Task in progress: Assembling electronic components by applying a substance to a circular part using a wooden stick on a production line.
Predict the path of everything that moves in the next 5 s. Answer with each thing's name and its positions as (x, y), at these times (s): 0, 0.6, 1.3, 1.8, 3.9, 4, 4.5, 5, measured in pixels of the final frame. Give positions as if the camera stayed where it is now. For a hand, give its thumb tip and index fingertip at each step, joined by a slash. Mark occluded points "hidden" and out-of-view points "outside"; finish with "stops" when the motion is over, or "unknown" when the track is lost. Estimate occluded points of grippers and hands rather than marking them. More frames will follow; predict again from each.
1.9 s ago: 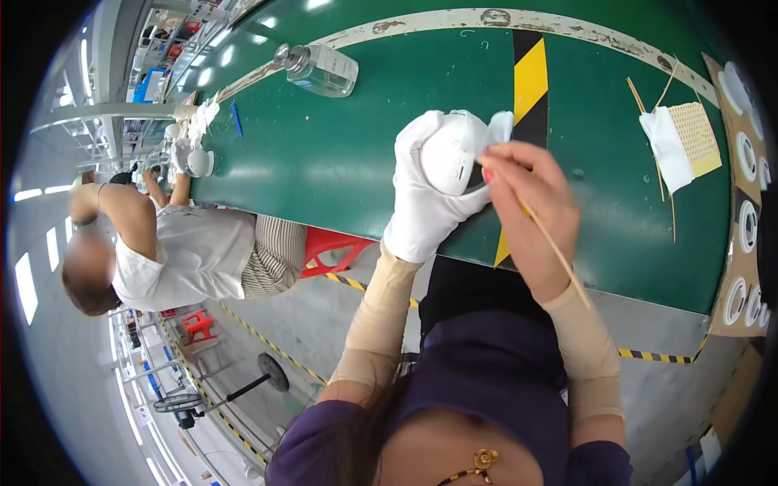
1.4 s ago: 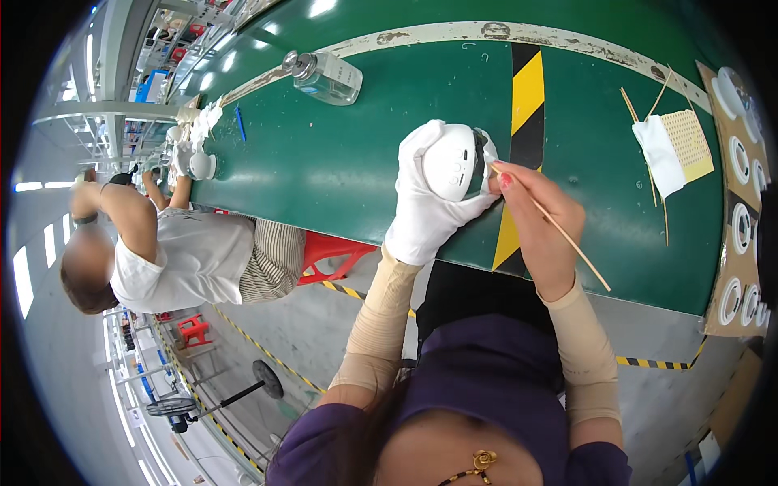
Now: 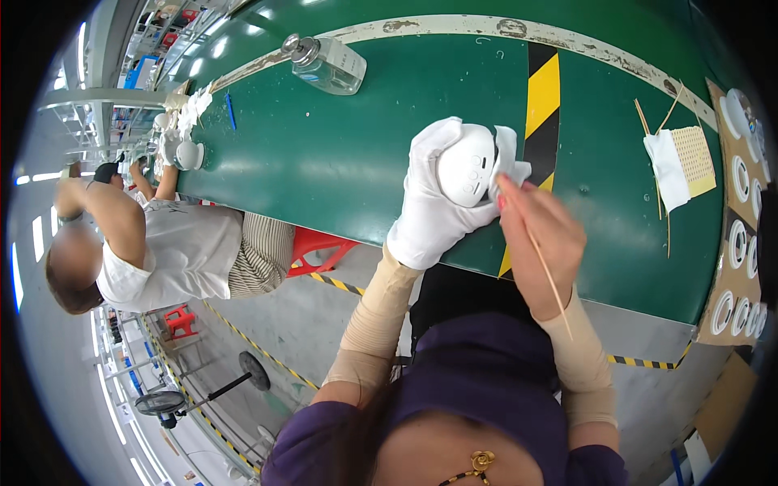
thin wooden stick: (540, 258) (560, 202) (563, 214) (568, 227) (560, 235) (563, 210) (561, 236) (562, 236)
small white wiping cloth: (508, 158) (497, 143) (491, 133) (495, 134) (502, 142) (496, 130) (502, 143) (505, 143)
left hand: (509, 201)/(455, 127) (494, 205)/(455, 119) (509, 195)/(451, 121) (509, 196)/(454, 122) (504, 174)/(461, 116) (515, 186)/(457, 118) stops
right hand: (507, 192)/(504, 171) (509, 161)/(504, 144) (506, 167)/(509, 170) (508, 176)/(509, 178) (506, 176)/(509, 180) (504, 162)/(508, 168) (505, 178)/(509, 178) (505, 178)/(508, 179)

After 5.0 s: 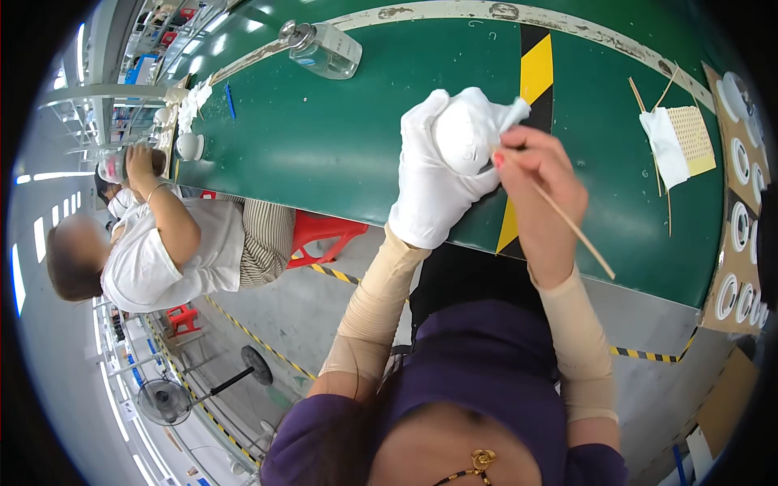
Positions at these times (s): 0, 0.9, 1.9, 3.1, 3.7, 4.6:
thin wooden stick: (558, 210) (556, 215) (560, 201) (577, 191) (581, 179) (579, 147)
small white wiping cloth: (498, 118) (501, 125) (496, 141) (509, 155) (504, 155) (512, 131)
left hand: (506, 162)/(447, 99) (511, 163)/(448, 100) (498, 186)/(458, 95) (492, 175)/(456, 93) (493, 176)/(458, 95) (500, 166)/(448, 88)
right hand: (499, 153)/(502, 154) (500, 149)/(506, 151) (507, 158)/(501, 152) (508, 147)/(508, 154) (504, 146)/(504, 150) (507, 114)/(503, 118)

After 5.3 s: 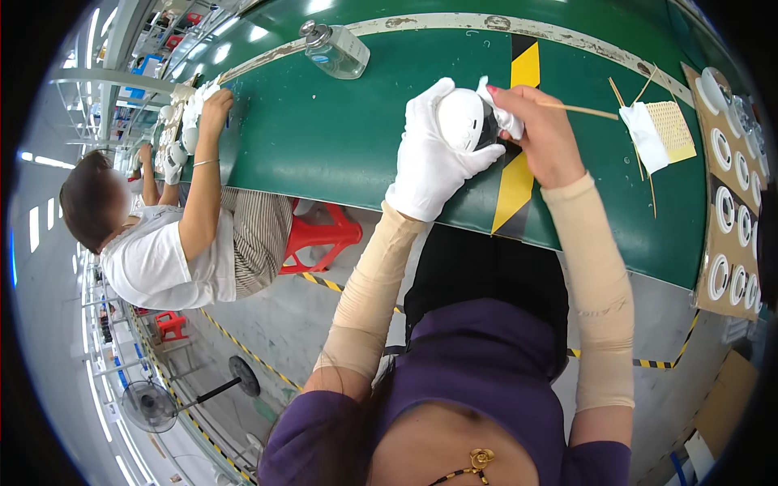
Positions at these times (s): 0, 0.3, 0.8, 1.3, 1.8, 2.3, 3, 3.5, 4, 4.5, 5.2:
white and black dome camera: (466, 122) (466, 120) (463, 126) (460, 125) (463, 123) (462, 121) (457, 111) (466, 114) (462, 115) (477, 107) (477, 106)
thin wooden stick: (565, 107) (563, 98) (540, 80) (560, 118) (555, 117) (558, 109) (571, 138) (558, 175) (539, 181) (529, 183) (512, 175)
small white wiping cloth: (501, 112) (510, 122) (510, 119) (502, 134) (504, 137) (506, 126) (496, 102) (487, 142) (472, 138) (473, 128) (465, 120)
left hand: (497, 151)/(444, 87) (494, 149)/(442, 84) (472, 174)/(473, 82) (484, 161)/(484, 108) (482, 160)/(494, 118) (483, 156)/(492, 113) (481, 144)/(455, 69) (492, 152)/(462, 74) (495, 176)/(439, 73) (491, 136)/(459, 75) (494, 135)/(463, 75)
right hand: (495, 89)/(496, 104) (503, 95)/(491, 102) (501, 86)/(495, 103) (499, 109)/(495, 120) (504, 103)/(492, 112) (502, 97)/(494, 109) (516, 118)/(509, 114) (501, 147)/(499, 138) (493, 146)/(490, 139) (490, 143)/(487, 146) (472, 131)/(475, 130)

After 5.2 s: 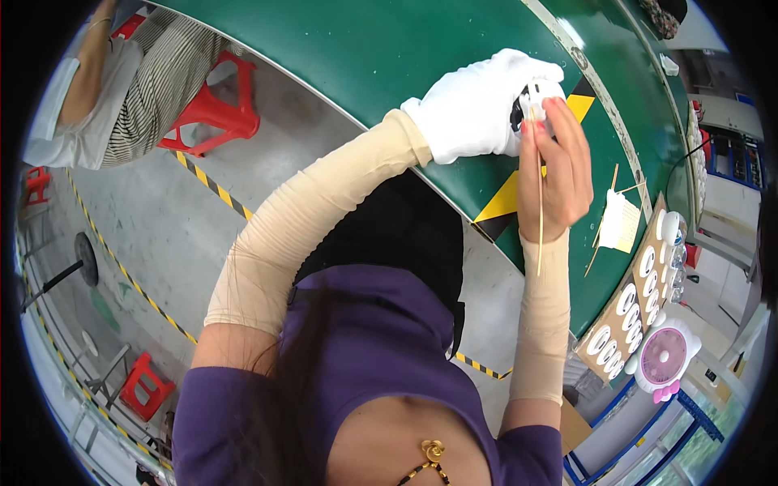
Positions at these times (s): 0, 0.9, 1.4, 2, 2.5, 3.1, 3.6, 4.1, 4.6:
thin wooden stick: (540, 188) (540, 201) (539, 201) (534, 203) (530, 216) (571, 212) (571, 220) (553, 211) (530, 184)
small white wiping cloth: (532, 112) (530, 112) (531, 110) (529, 115) (530, 137) (530, 148) (508, 129) (508, 132) (503, 135)
left hand: (531, 138)/(553, 75) (524, 137)/(549, 73) (523, 123)/(553, 74) (523, 118)/(549, 69) (521, 130)/(545, 71) (524, 159)/(530, 61) (502, 133)/(504, 97) (499, 138)/(500, 107) (495, 140)/(489, 128)
right hand: (529, 124)/(537, 128) (529, 128)/(536, 132) (529, 120)/(536, 126) (527, 127)/(533, 128) (527, 142)/(533, 146) (546, 157)/(553, 152) (535, 163)/(538, 152) (537, 155)/(547, 145) (526, 118)/(540, 119)

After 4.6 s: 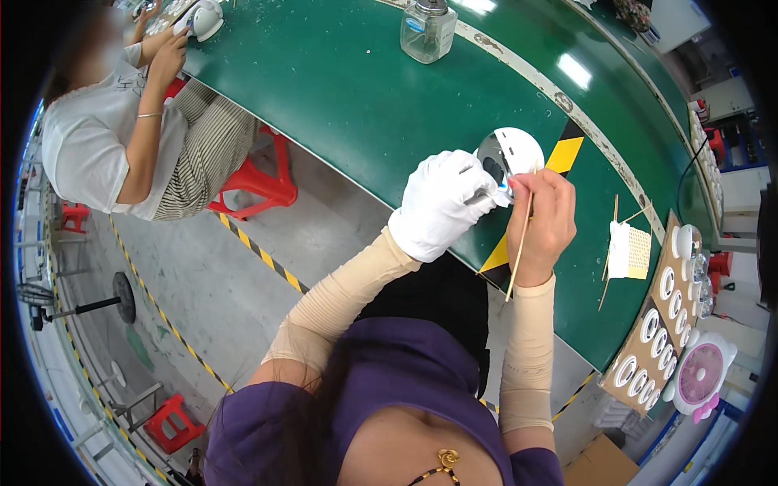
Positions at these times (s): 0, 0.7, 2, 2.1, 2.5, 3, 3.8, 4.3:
thin wooden stick: (523, 234) (539, 238) (596, 269) (584, 275) (562, 284) (548, 281) stops
small white wiping cloth: (498, 196) (501, 197) (480, 192) (452, 156) outside (447, 3) (436, 3) (435, 2)
left hand: (493, 200)/(484, 191) (493, 197)/(483, 190) (477, 194)/(464, 180) (449, 153)/(445, 156) outside (453, 1)/(436, 9) (437, 5)/(435, 6) (436, 2)/(433, 2)
right hand: (513, 178)/(523, 176) (527, 167)/(530, 170) (595, 216)/(585, 206) (579, 226)/(577, 218) (555, 238)/(553, 231) (543, 241)/(540, 233) (539, 243)/(534, 236) (537, 243)/(533, 237)

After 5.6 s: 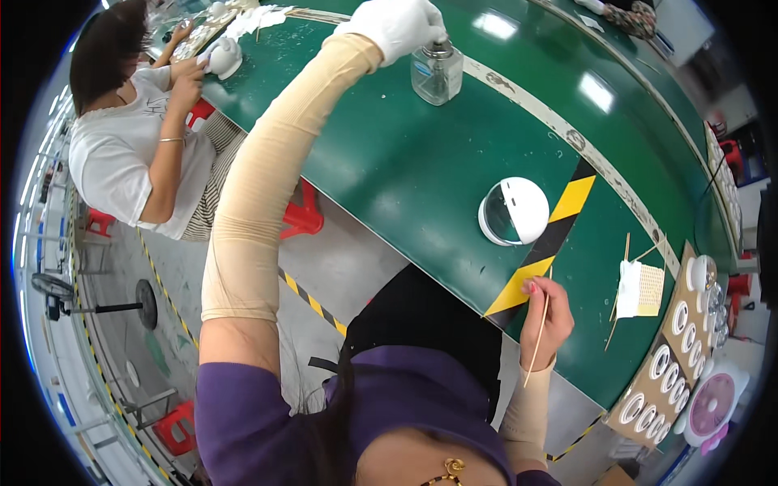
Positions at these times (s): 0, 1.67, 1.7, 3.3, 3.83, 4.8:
white and black dome camera: (513, 211) (527, 217) (527, 217) (533, 209) (532, 219) (527, 222)
thin wooden stick: (540, 328) (550, 288) (549, 289) (540, 282) (575, 294) (566, 302)
small white wiping cloth: (435, 35) (510, 234) (510, 234) (514, 217) (535, 229) (532, 223)
left hand: (442, 31)/(429, 37) (512, 249)/(538, 178) (510, 251)/(539, 181) (520, 257)/(538, 180) (521, 251)/(529, 178) (526, 253)/(518, 178)
right hand: (536, 286)/(534, 280) (531, 248)/(538, 249) (530, 249)/(537, 250) (526, 235)/(531, 238) (539, 246)/(542, 243) (530, 243)/(541, 244)

